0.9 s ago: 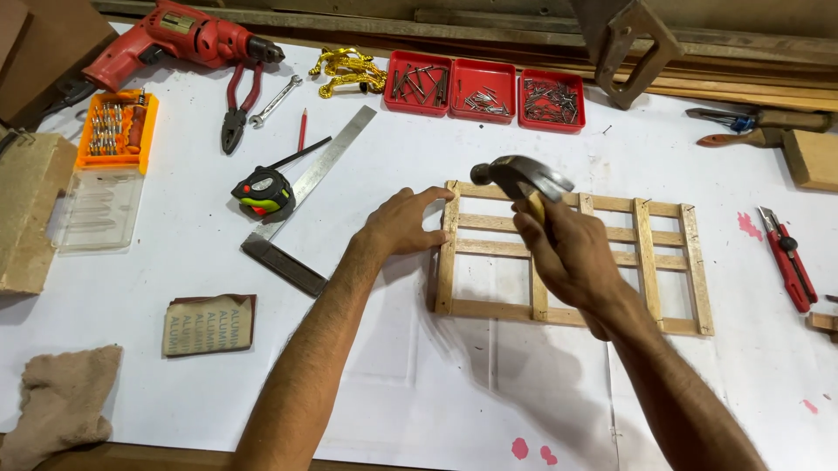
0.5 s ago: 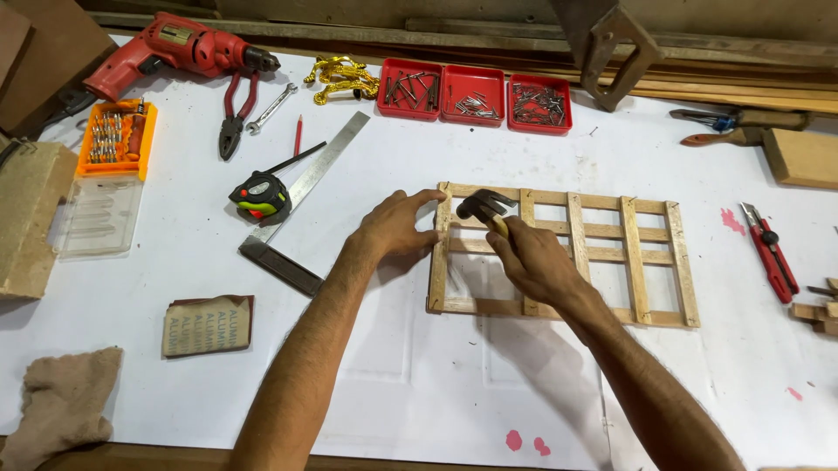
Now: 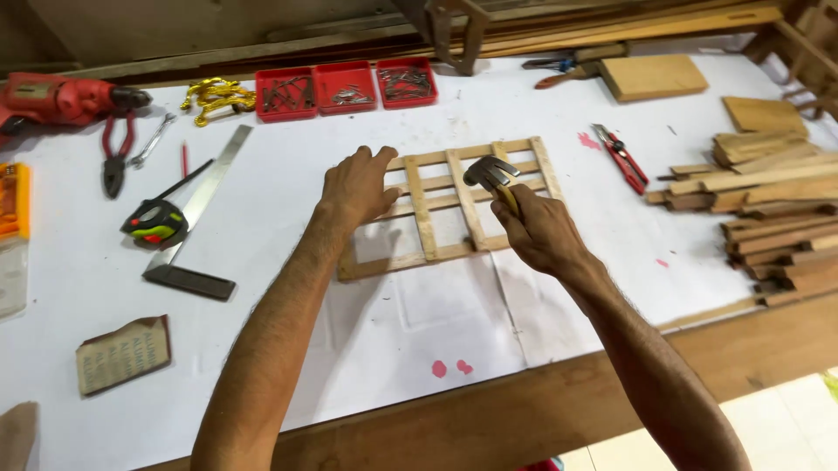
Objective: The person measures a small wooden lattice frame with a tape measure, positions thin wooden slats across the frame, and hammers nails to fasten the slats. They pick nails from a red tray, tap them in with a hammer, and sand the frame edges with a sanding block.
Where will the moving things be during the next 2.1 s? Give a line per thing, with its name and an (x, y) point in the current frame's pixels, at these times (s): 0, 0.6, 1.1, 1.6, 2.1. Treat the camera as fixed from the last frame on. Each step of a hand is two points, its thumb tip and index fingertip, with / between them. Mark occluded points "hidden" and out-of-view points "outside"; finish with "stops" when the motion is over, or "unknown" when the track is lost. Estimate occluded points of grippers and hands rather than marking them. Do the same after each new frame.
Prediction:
claw hammer with wooden handle: (513, 205) (654, 283) (669, 298) (649, 264) (649, 264)
left hand: (396, 196)/(389, 154) (632, 271)/(638, 230) (624, 276)/(634, 242) (458, 235)/(439, 222) (202, 234)/(175, 222)
right hand: (497, 205)/(506, 208) (662, 273)/(674, 265) (669, 267)/(679, 256) (508, 234)/(499, 228) (252, 232)/(249, 222)

